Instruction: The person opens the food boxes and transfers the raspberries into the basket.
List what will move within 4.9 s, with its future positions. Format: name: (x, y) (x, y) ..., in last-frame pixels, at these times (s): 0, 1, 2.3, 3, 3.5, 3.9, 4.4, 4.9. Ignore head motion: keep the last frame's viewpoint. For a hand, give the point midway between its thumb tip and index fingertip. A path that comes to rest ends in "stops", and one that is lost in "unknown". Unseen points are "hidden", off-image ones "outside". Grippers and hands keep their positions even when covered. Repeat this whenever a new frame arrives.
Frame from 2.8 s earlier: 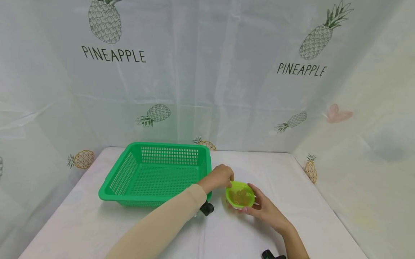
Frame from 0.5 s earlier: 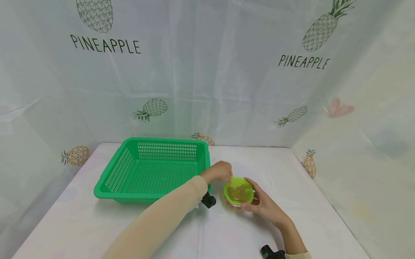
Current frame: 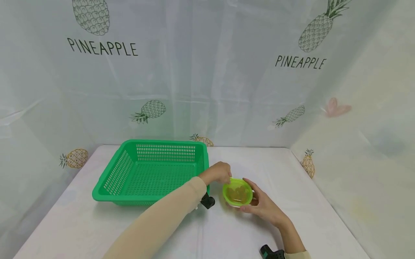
lime green round lid: (237, 192) (238, 192) (238, 192) (238, 190) (240, 190) (240, 185) (240, 167) (237, 156)
left hand: (231, 183) (232, 183) (232, 183) (233, 182) (235, 180) (236, 174) (235, 157) (233, 148)

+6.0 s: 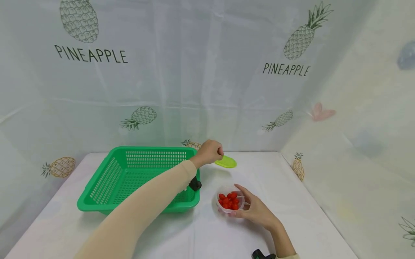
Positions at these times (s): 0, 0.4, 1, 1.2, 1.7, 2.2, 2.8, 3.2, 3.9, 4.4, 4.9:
lime green round lid: (226, 162) (225, 166) (226, 167) (226, 167) (225, 169) (225, 173) stops
left hand: (223, 158) (223, 162) (224, 164) (223, 168) (222, 171) (221, 172) (226, 171) (231, 179) (233, 192) (235, 198) (234, 199)

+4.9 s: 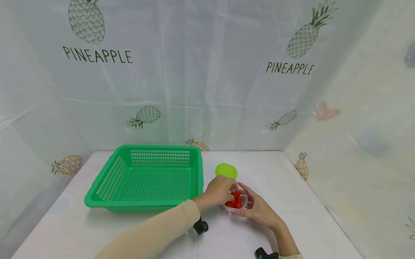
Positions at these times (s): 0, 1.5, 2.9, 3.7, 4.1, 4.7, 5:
red raspberry: hidden hidden (225, 172) (189, 142) (183, 149) (182, 162) (182, 165)
left hand: (237, 197) (238, 196) (227, 174) (191, 146) (184, 153) (181, 165) (182, 169)

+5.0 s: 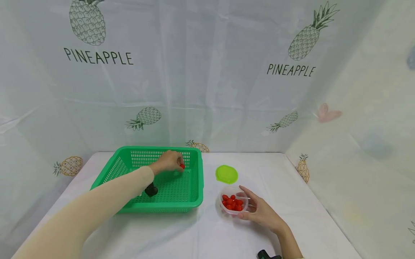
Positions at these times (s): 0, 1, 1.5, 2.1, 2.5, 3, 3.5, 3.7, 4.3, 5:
left hand: (182, 170) (185, 176) (182, 173) (188, 162) (201, 163) (222, 177) (232, 192) (233, 195) (232, 200) (232, 203)

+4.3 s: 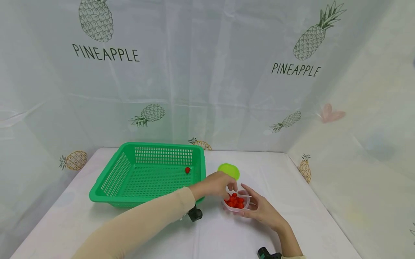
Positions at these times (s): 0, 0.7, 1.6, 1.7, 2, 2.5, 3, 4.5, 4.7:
red raspberry: hidden hidden (233, 197) (233, 195) (227, 183) (200, 157) (185, 151) (182, 168) (182, 168)
left hand: (234, 198) (234, 201) (235, 199) (234, 198) (230, 186) (202, 160) (185, 154) (182, 171) (182, 171)

